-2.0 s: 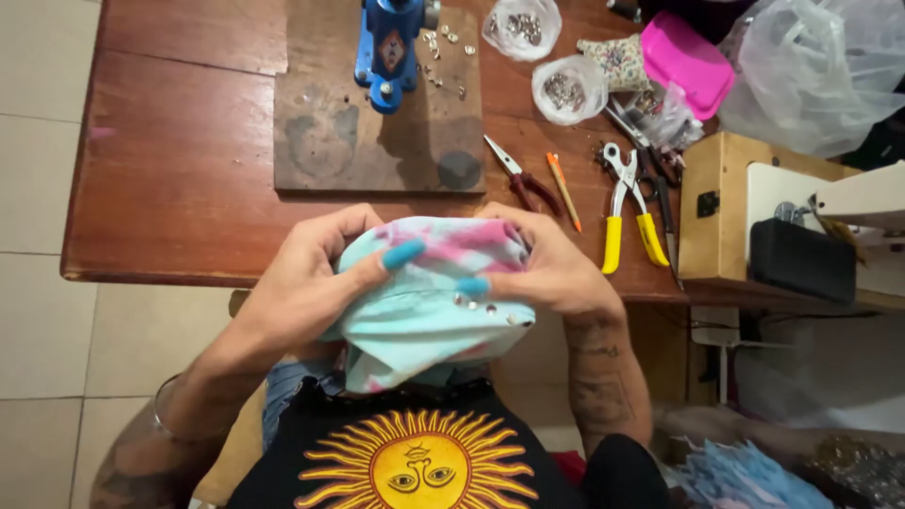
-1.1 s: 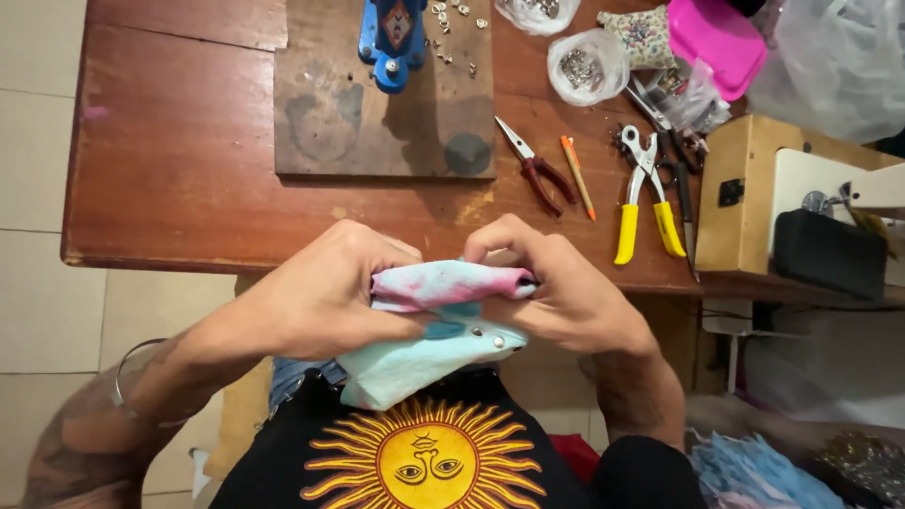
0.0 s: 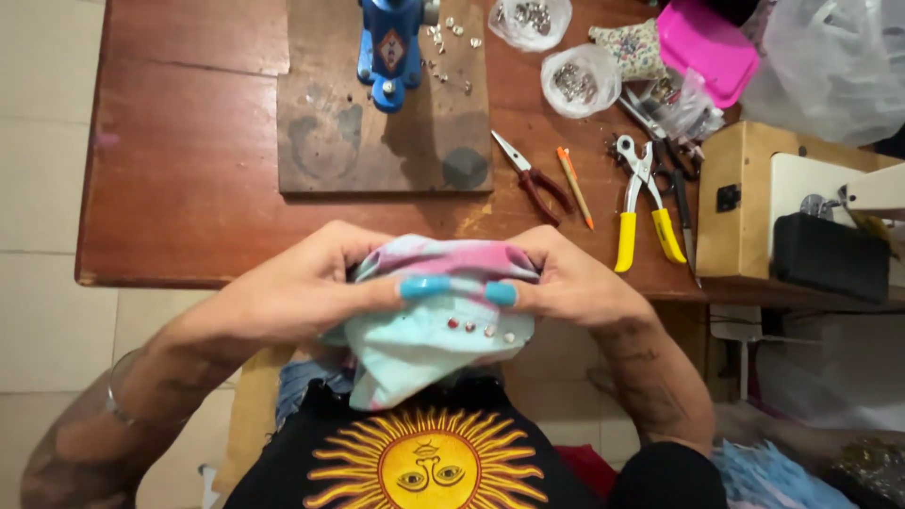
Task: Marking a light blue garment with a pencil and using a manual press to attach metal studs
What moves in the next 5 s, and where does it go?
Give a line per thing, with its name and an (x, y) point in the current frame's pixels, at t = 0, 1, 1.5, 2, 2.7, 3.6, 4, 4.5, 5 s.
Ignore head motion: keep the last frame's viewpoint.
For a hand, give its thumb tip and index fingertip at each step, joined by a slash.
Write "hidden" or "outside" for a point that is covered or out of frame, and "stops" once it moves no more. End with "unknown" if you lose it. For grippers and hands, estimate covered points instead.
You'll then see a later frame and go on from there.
light blue and pink garment: (436, 318) (444, 252) (439, 244) (438, 250) (416, 264) (414, 260) (407, 261) stops
left hand: (417, 299)/(457, 277) (429, 201)/(416, 209) (411, 211)/(423, 210) (406, 215)/(419, 213) (390, 225)/(407, 227) (372, 206)/(403, 202) (378, 215)/(410, 215) (380, 233)/(405, 227) (385, 249)/(405, 233)
right hand: (489, 305)/(475, 303) (541, 63)/(543, 64) (576, 8)/(592, 21) (575, 68)/(578, 74) (560, 54)/(567, 61) (561, 61)/(578, 40) (560, 69)/(587, 63) (574, 64)/(586, 70) (575, 48)/(583, 56)

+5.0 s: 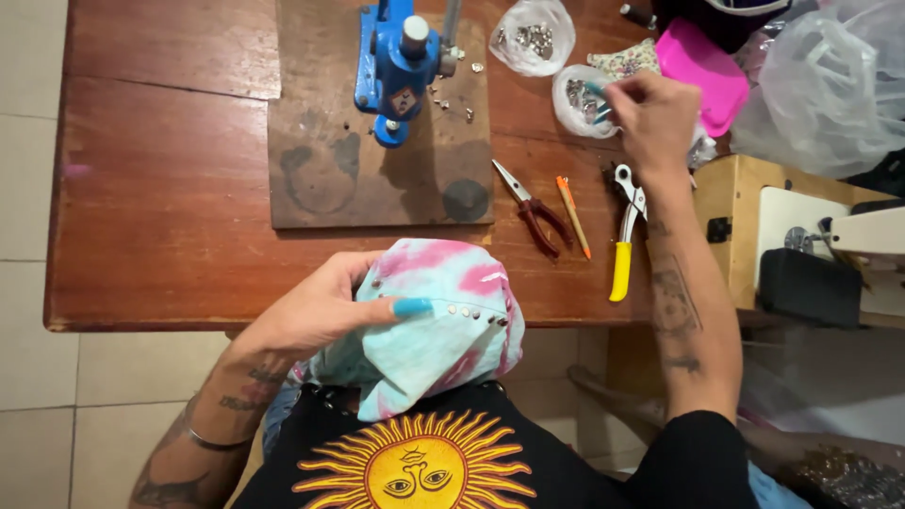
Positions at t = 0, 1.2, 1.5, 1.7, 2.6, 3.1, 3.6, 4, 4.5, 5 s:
light blue and pink garment: (431, 325) (420, 387) (415, 419) (420, 421) (425, 426) (424, 413) (423, 371) (413, 382) (424, 379) (414, 329)
left hand: (415, 312)/(430, 286) (397, 426)/(393, 404) (389, 458)/(387, 435) (399, 465)/(391, 439) (408, 446)/(400, 385) (402, 412)/(398, 380) (439, 384)/(407, 363) (426, 368)/(398, 390) (442, 401)/(417, 399) (364, 311)/(368, 289)
right hand: (597, 82)/(604, 90) (507, 450)/(543, 427) (569, 394)/(576, 366) (497, 375)/(509, 356) (435, 381)/(439, 361) (431, 417)/(431, 364) (444, 361)/(435, 359) (437, 369)/(442, 350) (431, 335)/(435, 331) (560, 54)/(567, 56)

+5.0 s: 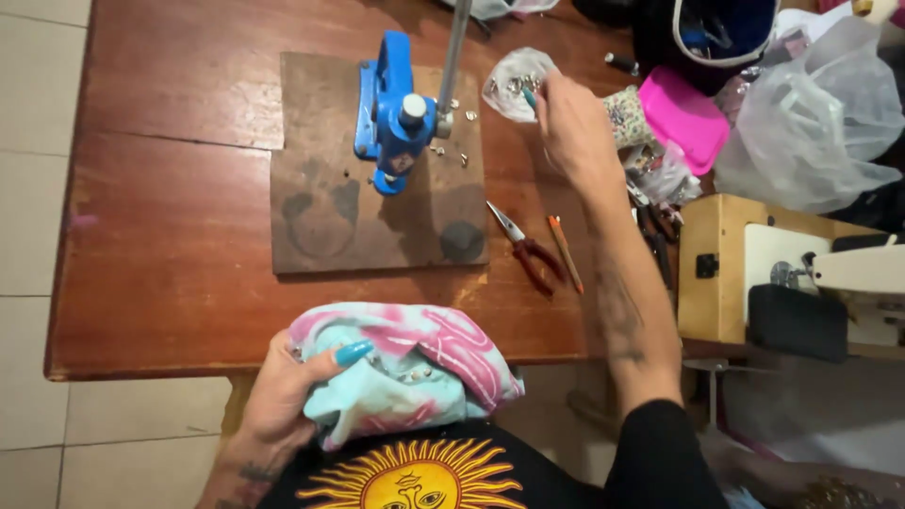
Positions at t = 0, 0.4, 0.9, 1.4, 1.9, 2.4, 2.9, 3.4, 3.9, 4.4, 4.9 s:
light blue and pink garment: (403, 370) (393, 377) (392, 391) (394, 387) (402, 383) (403, 370) (403, 381) (397, 394) (392, 400) (391, 391) (382, 390)
left hand: (354, 355)/(358, 331) (352, 367)/(363, 343) (348, 387)/(362, 365) (355, 389)/(368, 360) (358, 387)/(371, 367) (364, 381)/(377, 359) (366, 389)/(376, 372) (374, 406)/(385, 381) (377, 412)/(390, 386) (378, 403)/(388, 385) (403, 388)/(368, 402)
right hand: (541, 103)/(548, 104) (525, 85)/(532, 85) (516, 103)/(515, 82) (542, 93)/(533, 49) (512, 79)/(518, 69) (514, 78)/(530, 66) (529, 83)/(526, 48) (443, 224)/(439, 201) (434, 220)/(452, 211) (441, 245)/(445, 246) (430, 399)/(424, 385)

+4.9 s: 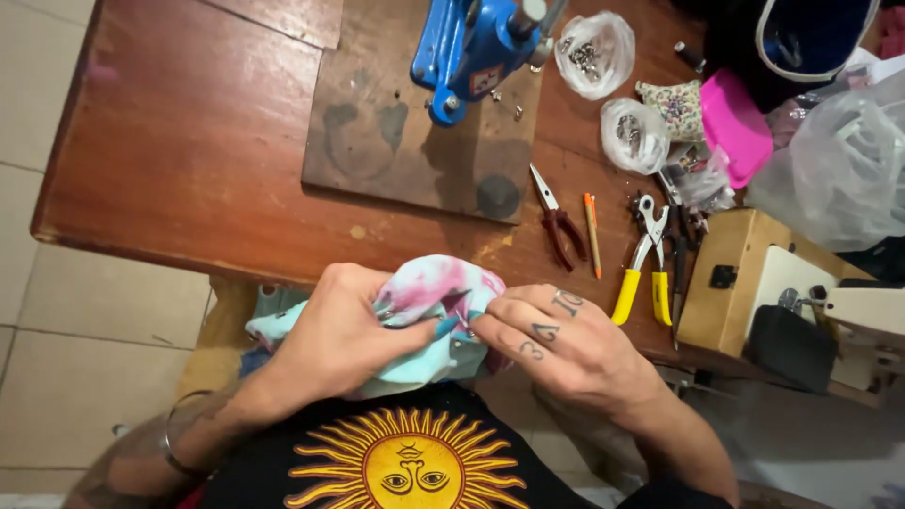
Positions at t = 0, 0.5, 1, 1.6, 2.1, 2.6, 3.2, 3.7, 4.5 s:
light blue and pink garment: (424, 325) (422, 346) (425, 348) (429, 353) (436, 345) (448, 342) (431, 332) (423, 225) (414, 217)
left hand: (439, 330)/(401, 336) (443, 349)/(411, 343) (446, 357)/(425, 344) (445, 367)/(430, 359) (458, 364)/(425, 363) (448, 368)/(431, 370) (445, 328)/(408, 310) (443, 119)/(436, 114) (434, 86)/(416, 92)
right hand: (487, 340)/(476, 327) (473, 357)/(461, 350) (461, 366)/(461, 360) (458, 370)/(464, 365) (453, 358)/(453, 356) (465, 361)/(461, 353) (472, 288)/(457, 283) (508, 91)/(497, 95) (472, 98)/(495, 95)

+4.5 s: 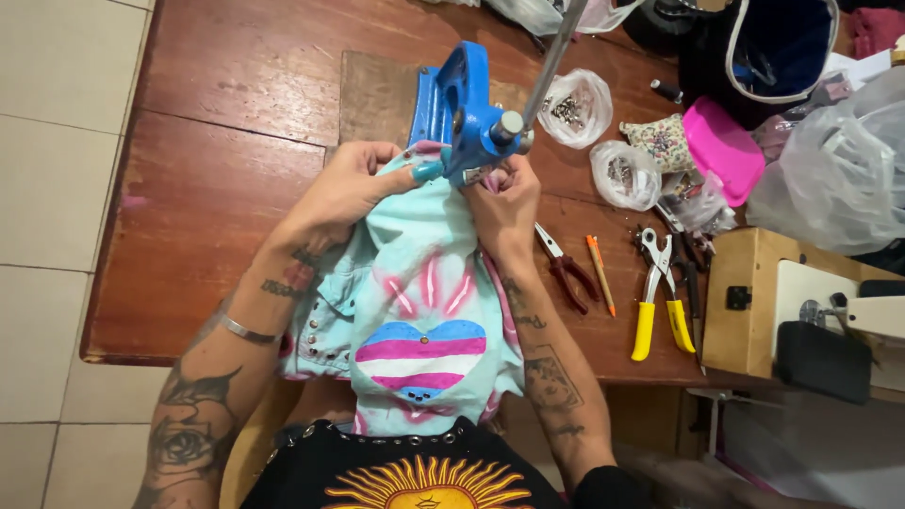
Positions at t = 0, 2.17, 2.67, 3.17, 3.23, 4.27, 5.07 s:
light blue and pink garment: (420, 290) (414, 309) (416, 309) (416, 302) (416, 296) (442, 316) (520, 443)
metal lever of the blue hand press: (556, 57) (560, 245) (543, 260) (588, 4) outside (518, 81) (518, 81)
left hand: (423, 172)/(408, 178) (422, 178)/(417, 186) (427, 164)/(417, 178) (420, 171)/(411, 186) (422, 170)/(399, 187) (440, 220)/(437, 221) (519, 403)/(501, 391)
right hand: (460, 173)/(481, 166) outside/(606, 471) (599, 346)/(597, 383) unknown

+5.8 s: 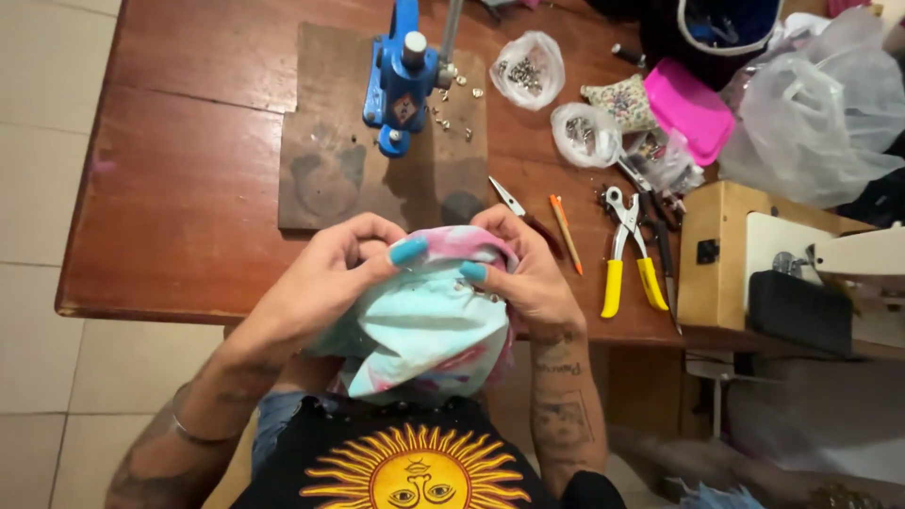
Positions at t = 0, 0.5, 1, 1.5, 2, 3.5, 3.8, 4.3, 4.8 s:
light blue and pink garment: (431, 314) (422, 299) (425, 316) (424, 307) (439, 273) (408, 280) (399, 300) (400, 331) (398, 356)
left hand: (409, 255)/(407, 249) (431, 261)/(422, 282) (419, 264)/(407, 307) (414, 250)/(409, 295) (417, 243)/(430, 243) (379, 252)/(392, 259) (397, 266)/(371, 285) (406, 299)/(355, 297) (399, 352)/(370, 327)
right hand: (460, 268)/(468, 236) (468, 244)/(470, 226) (501, 242)/(490, 243) (490, 234)/(477, 238) (487, 173)/(477, 181) (473, 142)/(471, 131) (383, 234)/(386, 248) (405, 317)/(389, 273) (427, 333)/(424, 315)

